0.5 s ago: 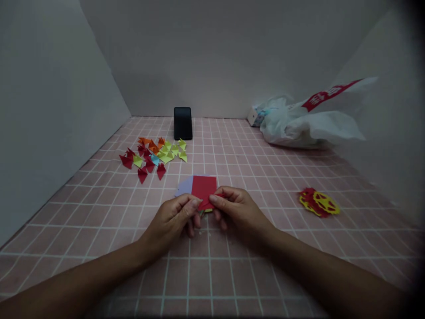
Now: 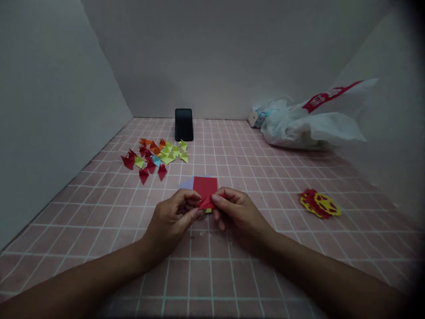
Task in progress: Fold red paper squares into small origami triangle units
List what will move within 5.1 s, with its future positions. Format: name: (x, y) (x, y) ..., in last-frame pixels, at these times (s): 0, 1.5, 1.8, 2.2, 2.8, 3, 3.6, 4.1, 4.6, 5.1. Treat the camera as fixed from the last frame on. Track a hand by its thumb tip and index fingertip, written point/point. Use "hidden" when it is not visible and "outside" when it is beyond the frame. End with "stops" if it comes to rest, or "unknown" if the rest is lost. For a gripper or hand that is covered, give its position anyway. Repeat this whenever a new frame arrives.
folded red origami paper: (207, 204) (204, 206) (203, 207) (203, 212) (203, 214) (203, 213) (202, 208) (204, 211) (203, 205) (207, 209)
left hand: (201, 209)/(200, 203) (197, 205)/(194, 211) (196, 207)/(193, 213) (194, 209)/(193, 216) (194, 211)/(194, 219) (196, 210)/(194, 215) (199, 206)/(191, 199) (207, 212)/(198, 223) (203, 204)/(195, 215) (205, 209)/(197, 220)
right hand: (210, 195)/(214, 205) (207, 203)/(211, 214) (205, 208)/(207, 207) (206, 210)/(209, 215) (206, 213)/(209, 220) (205, 212)/(211, 219) (204, 208)/(209, 216) (203, 210)/(212, 221) (207, 201)/(209, 208) (210, 199)/(214, 216)

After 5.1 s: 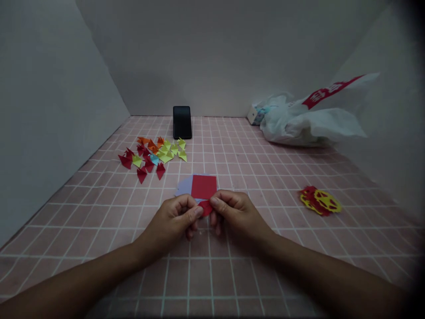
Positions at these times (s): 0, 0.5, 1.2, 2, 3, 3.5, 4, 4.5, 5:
folded red origami paper: (206, 208) (205, 208) (207, 207) (205, 198) (204, 210) (203, 210) (204, 206) stops
left hand: (204, 208)/(196, 219) (201, 201)/(198, 223) (206, 209)/(205, 209) (204, 203)/(201, 216) (204, 212)/(201, 207) (201, 206)/(199, 204) (200, 210)/(199, 206) (200, 208)/(204, 213) (204, 207)/(202, 215)
right hand: (209, 197)/(213, 215) (207, 199)/(214, 208) (207, 197)/(212, 206) (206, 203)/(205, 207) (206, 212)/(208, 208) (209, 213)/(204, 218) (205, 211)/(209, 218) (206, 211)/(207, 217) (207, 201)/(210, 204)

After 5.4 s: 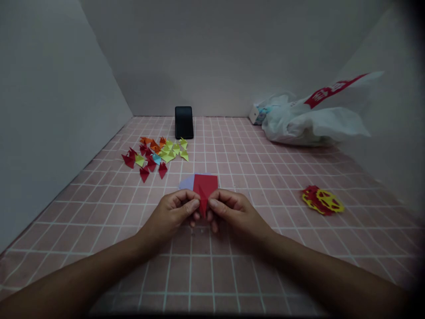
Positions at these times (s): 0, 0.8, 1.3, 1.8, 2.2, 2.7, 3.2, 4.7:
folded red origami paper: (203, 204) (207, 207) (205, 206) (205, 204) (205, 211) (206, 209) (206, 206) (206, 212)
right hand: (208, 201)/(209, 213) (207, 209)/(211, 210) (210, 208)/(213, 215) (208, 212)/(209, 212) (213, 209)/(210, 213) (209, 204)/(210, 207) (210, 210)/(208, 215) (204, 207)/(211, 211)

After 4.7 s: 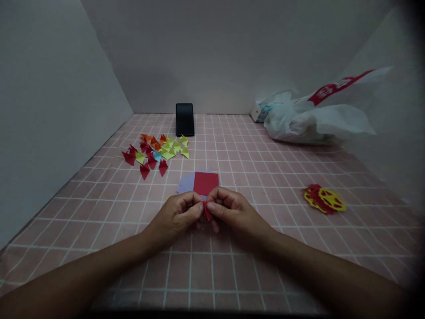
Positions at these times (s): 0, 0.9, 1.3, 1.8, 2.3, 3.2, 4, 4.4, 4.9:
right hand: (204, 204)/(211, 209) (203, 204)/(211, 213) (204, 207)/(212, 217) (205, 201)/(210, 220) (203, 203)/(210, 221) (206, 204)/(213, 213) (206, 204)/(208, 207) (208, 202)/(209, 206) (205, 207)/(212, 217)

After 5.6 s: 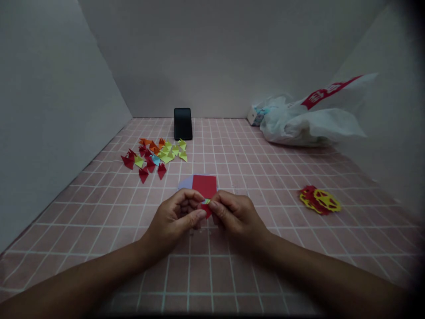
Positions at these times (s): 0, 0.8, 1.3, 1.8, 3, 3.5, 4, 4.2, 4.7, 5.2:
left hand: (205, 211)/(202, 204) (202, 204)/(198, 206) (204, 207)/(204, 210) (199, 208)/(200, 216) (200, 209)/(201, 203) (200, 210)/(202, 208) (202, 212)/(202, 211) (200, 213)/(201, 214) (199, 211)/(202, 211) (198, 211)/(203, 215)
right hand: (208, 202)/(216, 219) (205, 207)/(206, 212) (204, 209)/(209, 214) (205, 212)/(211, 217) (205, 213)/(208, 214) (205, 212)/(209, 216) (205, 214)/(208, 217) (207, 216)/(207, 217) (206, 215)/(207, 216) (204, 212)/(206, 213)

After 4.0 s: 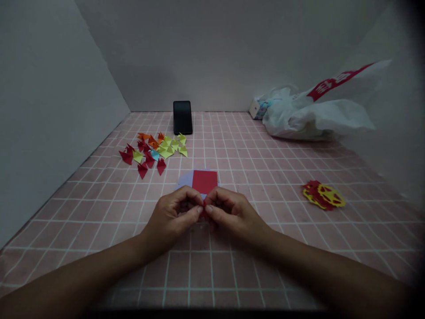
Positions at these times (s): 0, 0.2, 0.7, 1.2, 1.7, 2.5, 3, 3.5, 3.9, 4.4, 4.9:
left hand: (202, 208)/(202, 207) (200, 209)/(201, 210) (199, 207)/(202, 207) (199, 207)/(203, 211) (204, 206)/(201, 205) (200, 205)/(201, 201) (200, 205)/(202, 201) (202, 204)/(199, 197) (200, 206)/(199, 212) (201, 204)/(201, 208) (204, 205)/(203, 206)
right hand: (206, 209)/(209, 213) (207, 212)/(207, 213) (206, 211)/(208, 212) (205, 208)/(207, 209) (206, 209)/(207, 211) (206, 206)/(208, 212) (207, 207)/(210, 214) (207, 206)/(210, 213) (205, 207)/(210, 214) (204, 205)/(208, 212) (205, 203)/(207, 202)

